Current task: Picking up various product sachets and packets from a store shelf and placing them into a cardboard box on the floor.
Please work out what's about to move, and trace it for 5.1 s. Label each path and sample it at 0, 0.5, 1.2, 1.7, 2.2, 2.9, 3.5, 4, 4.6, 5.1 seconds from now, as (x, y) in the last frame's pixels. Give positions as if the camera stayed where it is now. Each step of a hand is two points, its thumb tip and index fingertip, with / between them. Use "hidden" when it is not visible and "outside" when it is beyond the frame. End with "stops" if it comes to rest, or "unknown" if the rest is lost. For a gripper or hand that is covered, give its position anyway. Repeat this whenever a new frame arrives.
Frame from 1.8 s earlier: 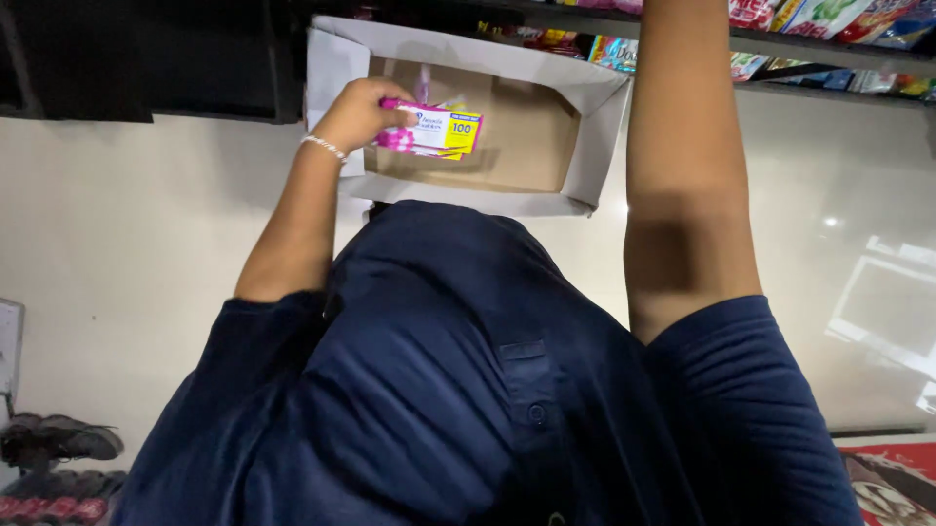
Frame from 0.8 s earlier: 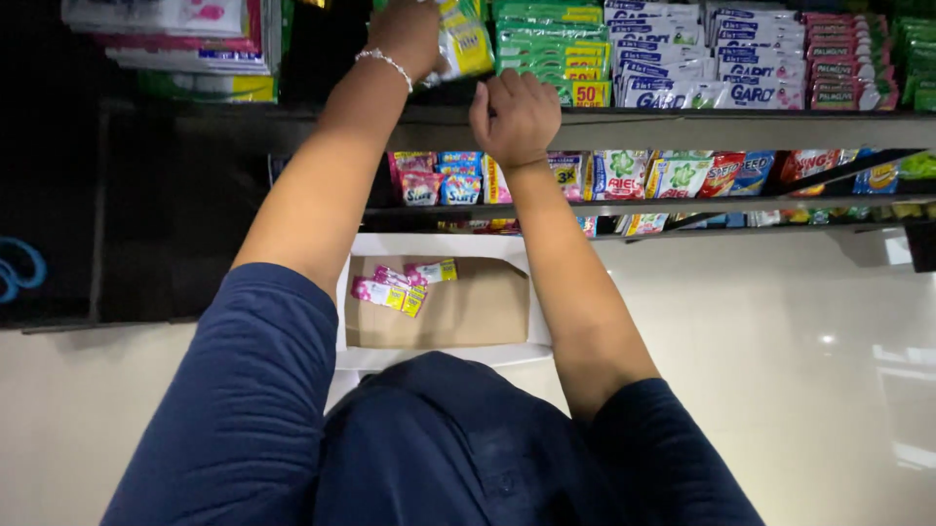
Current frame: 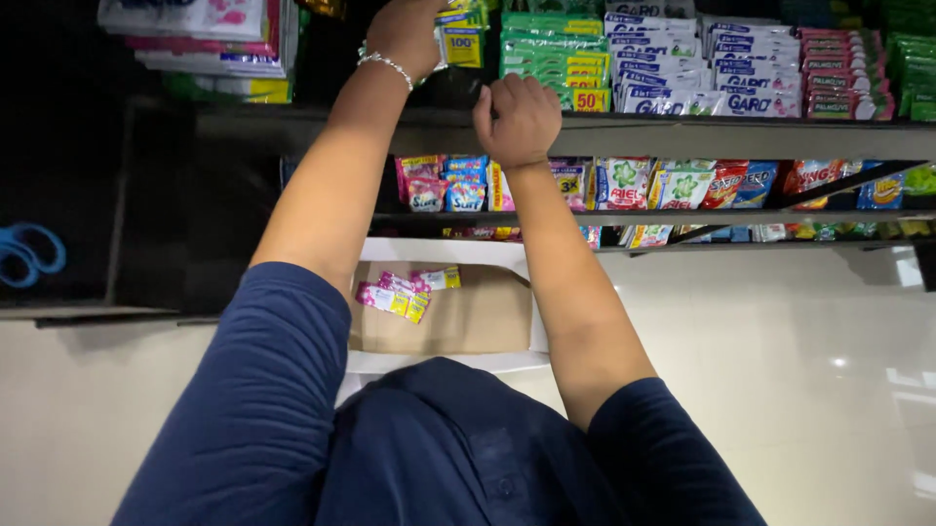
green, white and yellow sachet bunch: (456, 35) (420, 185) (414, 333) (408, 346) stops
green Sunsilk sachet bunch: (556, 85) (556, 85) (556, 85) (556, 85) (556, 85) (556, 85) (495, 95) (501, 90) (409, 265) (459, 328)
left hand: (438, 44)/(443, 2) (389, 232)/(371, 180) (383, 353)/(401, 325) (431, 394)/(447, 389) (568, 450)/(580, 448) (573, 391)/(591, 376) (487, 128)/(488, 66) (484, 116)/(484, 76) (389, 243)/(362, 227) (449, 327)/(433, 304)
right hand: (484, 88)/(492, 97) (499, 170)/(498, 154) (461, 355)/(451, 347) (487, 375)/(480, 368) (604, 437)/(593, 429) (623, 428)/(610, 421) (533, 236)/(525, 222) (528, 141)/(541, 111) (499, 253)/(493, 229) (518, 248)/(505, 240)

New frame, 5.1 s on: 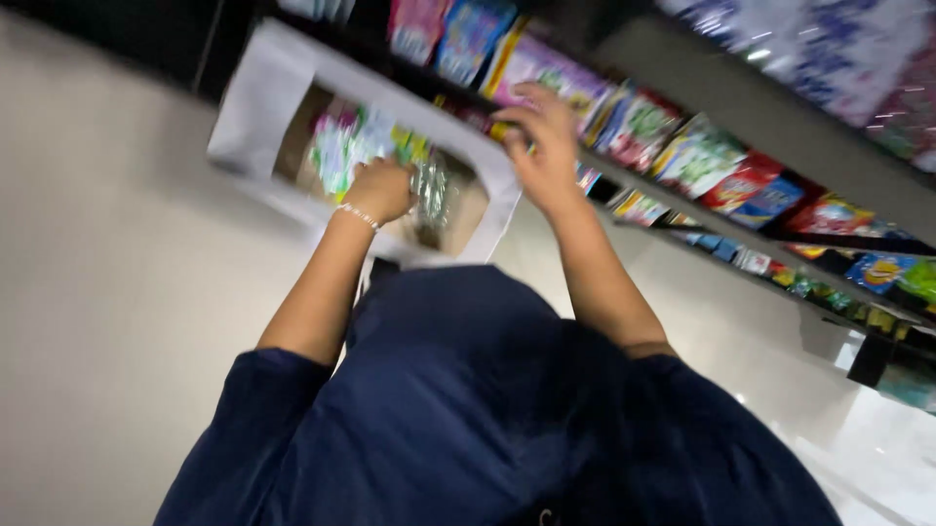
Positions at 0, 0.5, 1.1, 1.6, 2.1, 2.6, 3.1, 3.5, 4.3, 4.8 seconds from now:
green Sunsilk sachet bunch: (427, 197) (451, 205) stops
green Sunsilk sachet bunch: hidden outside outside outside (407, 162) (434, 241) stops
white and blue Gard sachet bunch: (668, 18) (668, 18) (672, 19) outside (802, 16) (504, 121) (432, 195) stops
left hand: (418, 196)/(413, 169) outside outside outside (410, 118)/(391, 127) (401, 115)/(390, 114) (395, 124)/(388, 120) (643, 41)/(652, 14) (643, 37)/outside outside
right hand: (519, 135)/(512, 119) (667, 21)/(707, 2) (647, 68)/(703, 6) (646, 48)/(689, 10) (756, 6)/outside (500, 152)/(530, 119) (509, 133)/(525, 111) (804, 60)/(820, 47) (737, 77)/(787, 18) (753, 73)/(770, 77)

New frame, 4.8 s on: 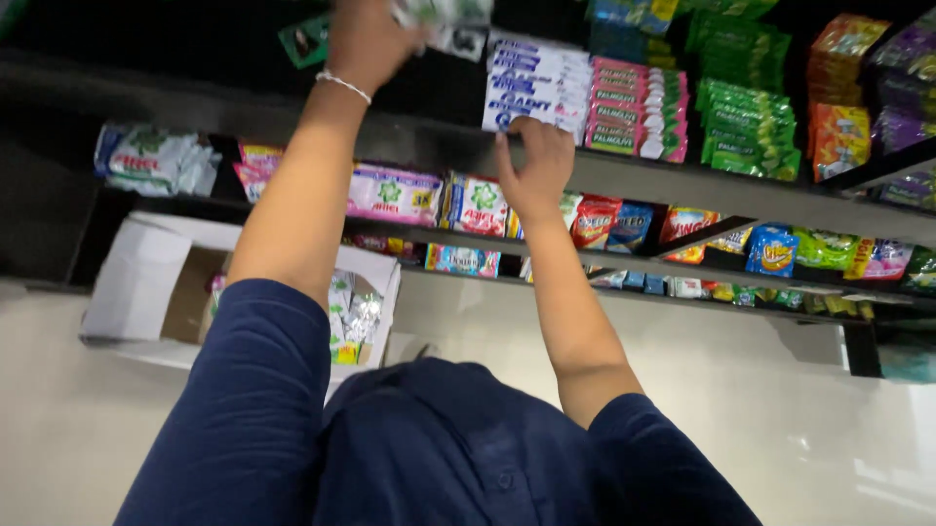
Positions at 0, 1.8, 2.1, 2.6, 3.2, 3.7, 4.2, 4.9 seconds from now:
white and pink Gard sachet bunch: (537, 88) (491, 40) (489, 37) (491, 51) (249, 187) (210, 302) (253, 271) (253, 271)
pink Palmolive sachet bunch: (636, 131) (636, 131) (636, 131) (636, 131) (636, 131) (636, 131) (636, 131) (577, 42)
left hand: (423, 48)/(413, 10) (459, 87)/outside (462, 81)/(467, 24) (466, 89)/(477, 27) (233, 169)/(227, 158) (189, 315)/(194, 298) (322, 269)/(334, 257) (566, 74)/outside
right hand: (495, 137)/(509, 136) (521, 70)/(525, 74) (517, 73)/(533, 82) (520, 80)/(532, 87) (443, 184)/(448, 181) (301, 348)/(302, 338) (375, 299)/(374, 290) (683, 32)/(690, 7)

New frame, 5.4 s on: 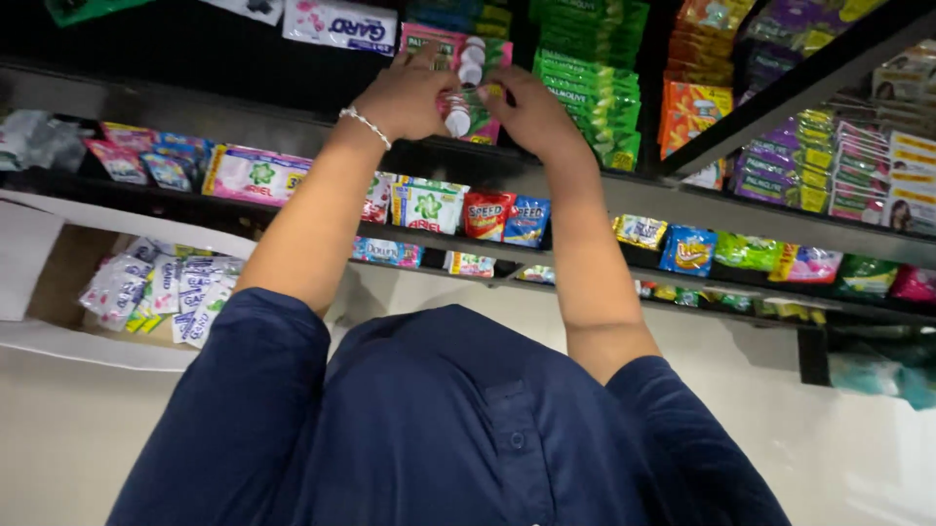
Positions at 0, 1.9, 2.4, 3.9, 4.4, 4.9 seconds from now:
pink Palmolive sachet bunch: (461, 111) (229, 180) (155, 366) (177, 290) stops
pink Palmolive sachet bunch: (461, 58) (432, 138) (217, 302) (197, 260) stops
single pink Palmolive sachet: hidden hidden (470, 137) (429, 70) (439, 7) (473, 35)
large green Palmolive sachet bunch: (592, 105) (592, 105) (592, 105) (592, 105) (592, 105) (608, 74)
left hand: (447, 135)/(459, 84) (128, 183)/(161, 183) (119, 387)/(130, 363) (411, 104)/(393, 60) (511, 79)/(518, 4) (566, 116)/(582, 48)
right hand: (482, 93)/(489, 65) (432, 168)/(432, 113) (226, 313)/(219, 288) (561, 133)/(568, 132) (567, 122)/(575, 126) (569, 120)/(577, 123)

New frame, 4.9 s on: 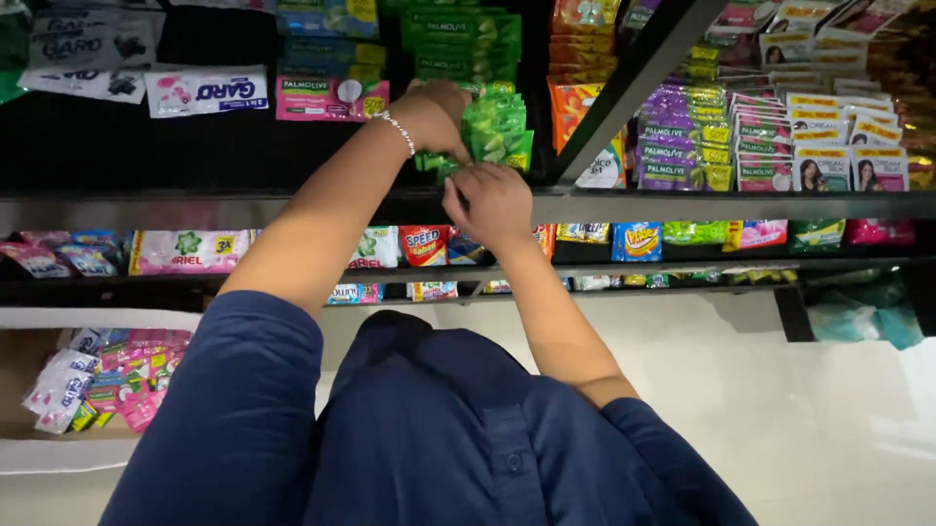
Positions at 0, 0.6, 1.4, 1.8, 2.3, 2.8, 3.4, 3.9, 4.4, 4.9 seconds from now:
large green Palmolive sachet bunch: (486, 129) (468, 81) (523, 147) (526, 145) (519, 213) (184, 462) outside outside outside hidden
small green Palmolive sachet bunch: (465, 66) (470, 69) (476, 75) (484, 85) (290, 293) (170, 466) outside outside hidden hidden
left hand: (464, 169)/(470, 99) (456, 126)/(456, 87) (468, 108)/(467, 46) (456, 104)/(450, 94) (311, 296)/(316, 273) (212, 438)/(217, 425) (247, 422)/(252, 415) (367, 419)/(381, 408) (432, 482)/(450, 470) (578, 467)/(602, 435)
right hand: (448, 183)/(458, 184) (464, 175)/(483, 147) (551, 131)/(538, 115) (549, 123)/(539, 110) (564, 196)/(552, 153) (225, 417)/(207, 404) (312, 369)/(316, 367) (409, 434)/(404, 418) (550, 494)/(542, 482) (657, 407)/(675, 364)

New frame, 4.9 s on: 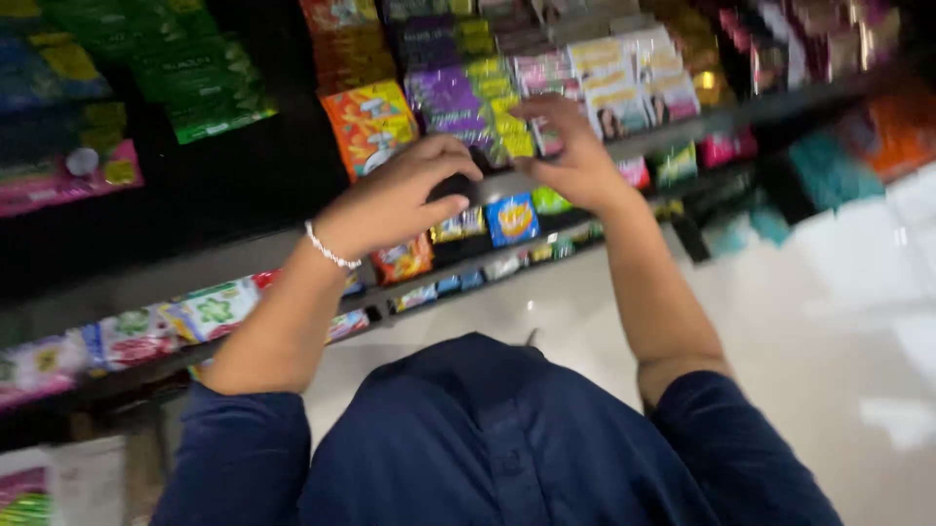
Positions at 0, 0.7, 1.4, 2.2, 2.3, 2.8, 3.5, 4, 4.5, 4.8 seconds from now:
orange Rejoice sachet bunch: (371, 127) (309, 85) (368, 113) (364, 118) (363, 120) (361, 101) (344, 119) (337, 306) (300, 496) outside
purple Palmolive sachet bunch: (468, 110) (434, 109) (441, 104) (441, 101) (441, 101) (445, 102) (427, 135) (407, 187) (523, 170) (432, 401)
left hand: (460, 213)/(472, 182) (439, 82)/(398, 55) (436, 64)/(430, 59) (360, 115)/(333, 95) (363, 112)/(336, 93) (360, 87)/(336, 78) (350, 130)/(300, 110) (341, 310)/(265, 340) (300, 519)/outside outside
right hand: (521, 173)/(517, 122) (482, 133)/(463, 45) (481, 126)/(468, 50) (484, 112)/(449, 63) (483, 112)/(449, 62) (488, 102)/(449, 60) (467, 119)/(443, 89) (444, 167)/(423, 148) (461, 175)/(440, 156) (350, 388)/(327, 382)

